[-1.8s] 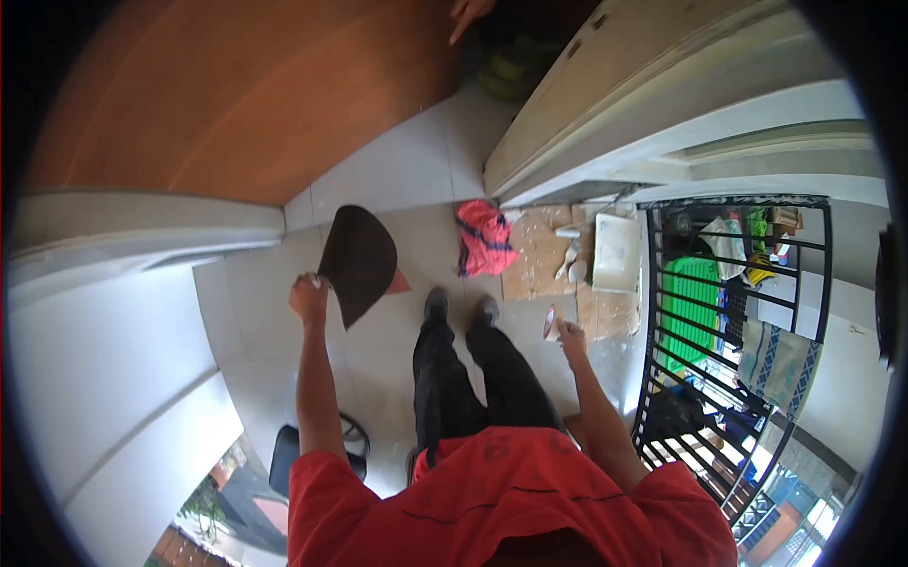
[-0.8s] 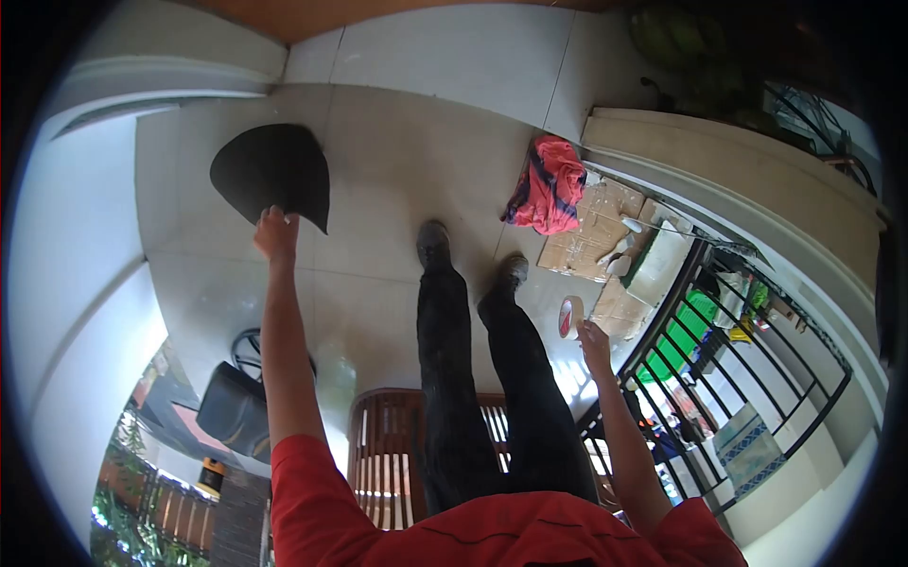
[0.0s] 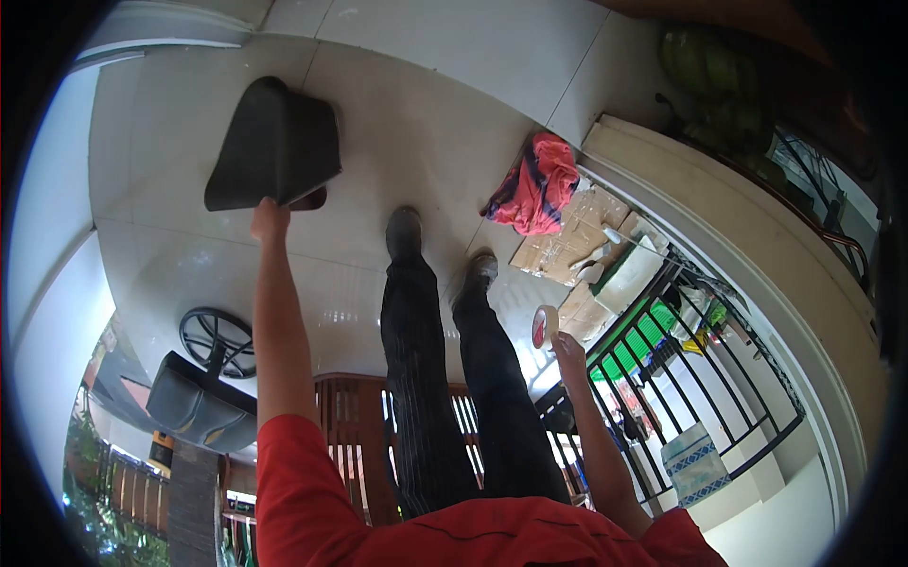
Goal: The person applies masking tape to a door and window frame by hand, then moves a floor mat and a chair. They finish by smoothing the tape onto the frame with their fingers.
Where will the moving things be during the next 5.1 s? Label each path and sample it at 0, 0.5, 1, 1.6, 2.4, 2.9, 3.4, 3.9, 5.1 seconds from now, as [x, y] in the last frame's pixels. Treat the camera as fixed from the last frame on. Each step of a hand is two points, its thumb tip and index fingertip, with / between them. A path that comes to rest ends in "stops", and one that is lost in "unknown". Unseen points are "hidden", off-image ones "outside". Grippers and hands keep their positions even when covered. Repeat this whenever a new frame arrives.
dark floor mat with pink side: [277, 147] [299, 145] [299, 145] [299, 145] [288, 160] [175, 486] [204, 521] [222, 491] [209, 420]
roll of masking tape: [545, 327] [546, 339] [608, 403] [460, 378] [384, 398] [348, 429] [349, 446] [359, 450] [360, 443]
left hand: [287, 205]/[279, 203] [405, 274]/[405, 271] [605, 395]/[601, 367] [450, 395]/[433, 375] [385, 411]/[379, 413] [353, 436]/[348, 438] [354, 451]/[354, 452] [363, 454]/[366, 453] [364, 449]/[366, 447]
right hand: [553, 336]/[551, 335] [557, 350]/[553, 345] [617, 419]/[617, 403] [524, 391]/[515, 372] [329, 185]/[336, 183] [173, 524]/[173, 507] [200, 515]/[192, 505] [229, 492]/[223, 487] [247, 396]/[245, 387]

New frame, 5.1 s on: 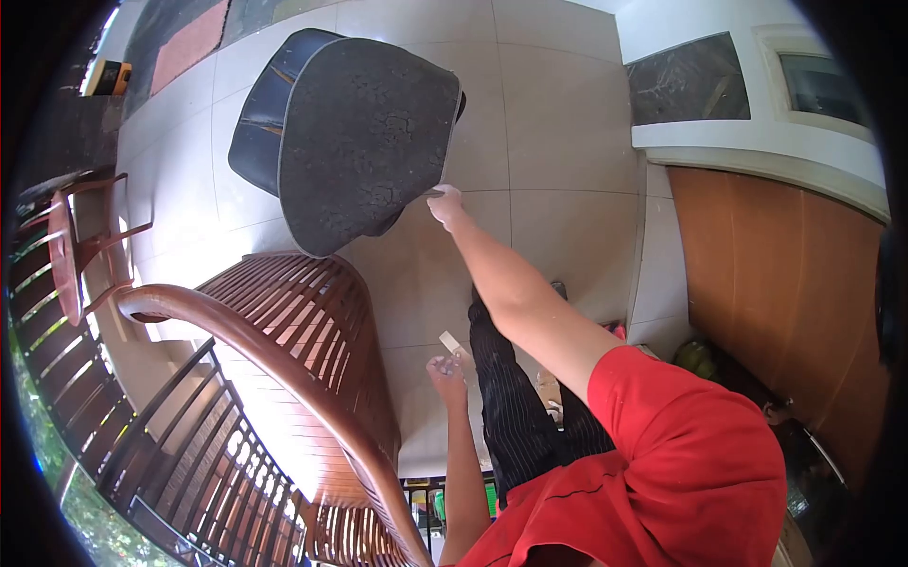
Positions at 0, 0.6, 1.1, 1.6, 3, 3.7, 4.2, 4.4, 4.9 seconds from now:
dark floor mat with pink side: [362, 139] [348, 135] [434, 155] stops
roll of masking tape: [455, 349] [458, 347] [550, 344] [578, 430] [673, 461] [679, 459] [675, 452] [668, 447] [656, 433]
left hand: [458, 356]/[442, 358] [458, 356]/[443, 357] [548, 354]/[536, 345] [574, 438]/[584, 423] [673, 464]/[672, 455] [681, 462]/[674, 458] [677, 454]/[671, 451] [672, 449]/[666, 444] [660, 436]/[655, 428]
right hand: [429, 199]/[436, 195] [387, 182]/[390, 172] [572, 335]/[554, 334] [581, 432]/[573, 427] [671, 475]/[667, 467] [688, 483]/[695, 475] [678, 473]/[684, 465] stops

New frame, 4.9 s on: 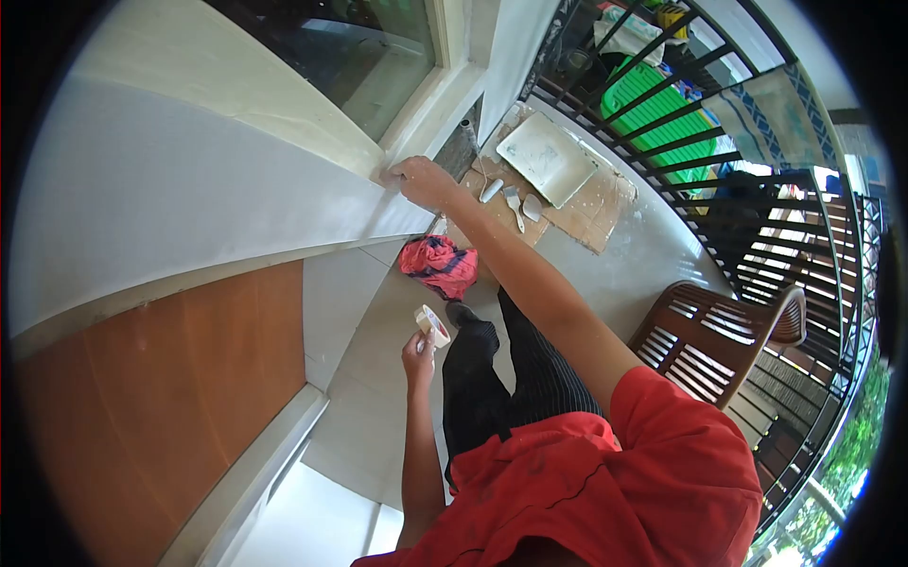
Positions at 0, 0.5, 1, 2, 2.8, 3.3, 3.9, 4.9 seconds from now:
roll of masking tape: [433, 326] [426, 339] [441, 334] [457, 329] [473, 326] [474, 327] [474, 329] [466, 268]
left hand: [431, 331]/[432, 333] [423, 344]/[425, 345] [439, 338]/[440, 338] [455, 332]/[457, 334] [472, 328]/[477, 332] [472, 330]/[477, 333] [472, 332]/[475, 335] [472, 275]/[468, 273]
right hand: [410, 181]/[388, 179] [394, 178]/[389, 173] [411, 183]/[402, 176] [410, 182]/[399, 172] [409, 183]/[396, 173] [409, 180]/[397, 171] [415, 181]/[400, 171] [456, 211]/[462, 209]

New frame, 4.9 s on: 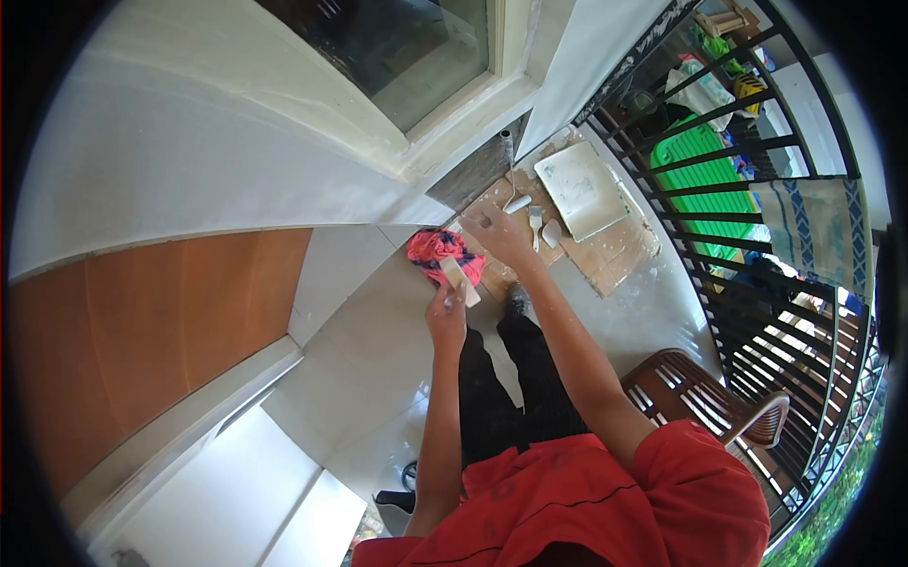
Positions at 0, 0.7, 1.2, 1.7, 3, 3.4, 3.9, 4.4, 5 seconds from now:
roll of masking tape: [460, 281] [538, 252] [579, 266] [756, 446] [716, 464] [718, 462] [718, 462] hidden hidden
small crumpled wad of white tape: hidden [468, 212] [490, 309] [497, 312] [495, 313] [499, 308] [476, 308] [433, 340] [441, 330]
left hand: [463, 288]/[461, 285] [473, 208]/[465, 203] [495, 303]/[492, 299] [506, 308]/[504, 302] [506, 310]/[503, 302] [505, 309]/[502, 301] [484, 305]/[480, 297] [440, 336]/[436, 329] [447, 334]/[443, 327]
right hand: [465, 222]/[474, 221] [535, 249]/[529, 255] [588, 261]/[577, 279] [743, 444]/[745, 443] [711, 453]/[715, 462] [721, 454]/[724, 457] [633, 276]/[637, 266] [421, 179]/[424, 174] [416, 179]/[415, 178]

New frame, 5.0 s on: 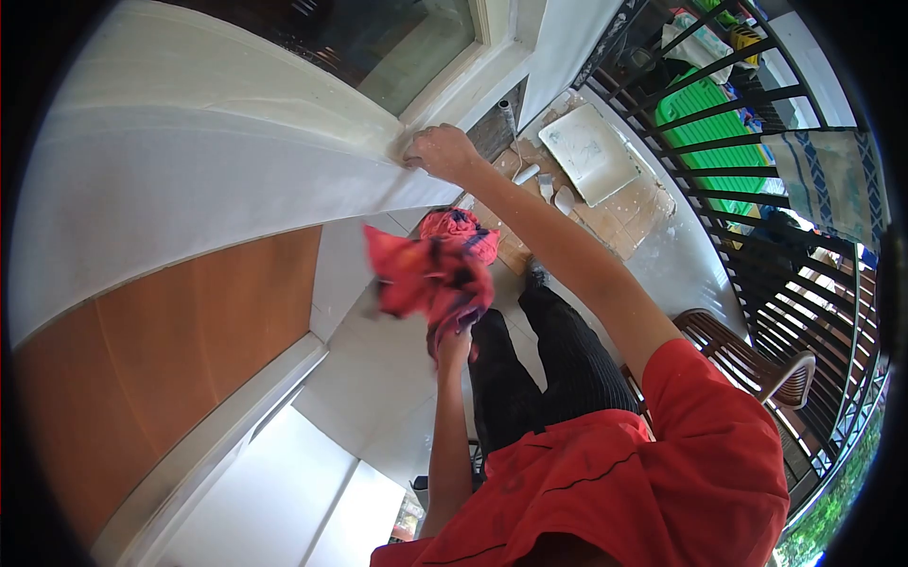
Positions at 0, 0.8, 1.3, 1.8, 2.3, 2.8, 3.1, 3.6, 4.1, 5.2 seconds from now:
left hand: [468, 315]/[463, 309] [480, 295]/[468, 288] [474, 310]/[463, 304] [470, 308]/[459, 303] stops

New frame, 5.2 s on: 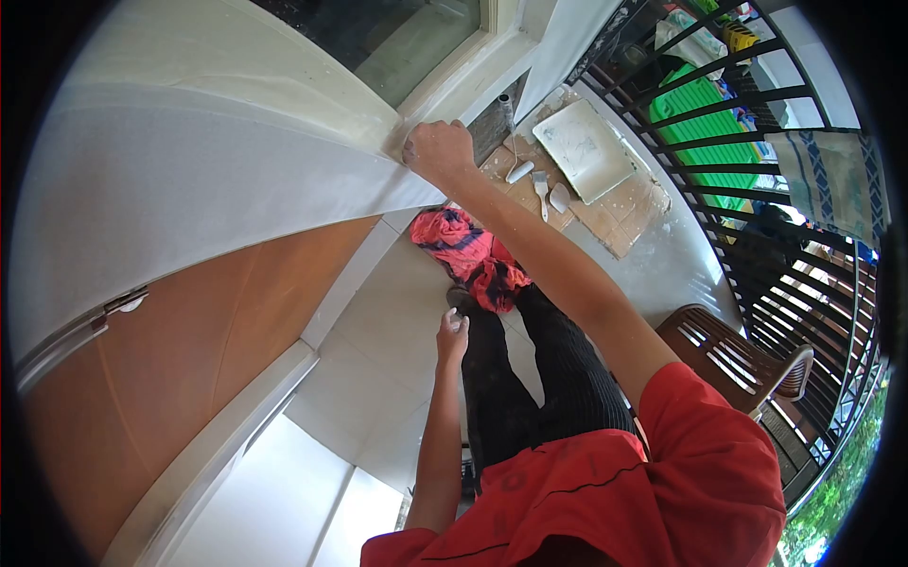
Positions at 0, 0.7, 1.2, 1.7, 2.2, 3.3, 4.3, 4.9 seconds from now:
right hand: [412, 150]/[423, 152] [421, 155]/[421, 157] [407, 146]/[411, 146] [408, 157]/[418, 155] [403, 153]/[406, 160] [415, 150]/[409, 130] [419, 149]/[417, 133] [432, 150]/[429, 134]

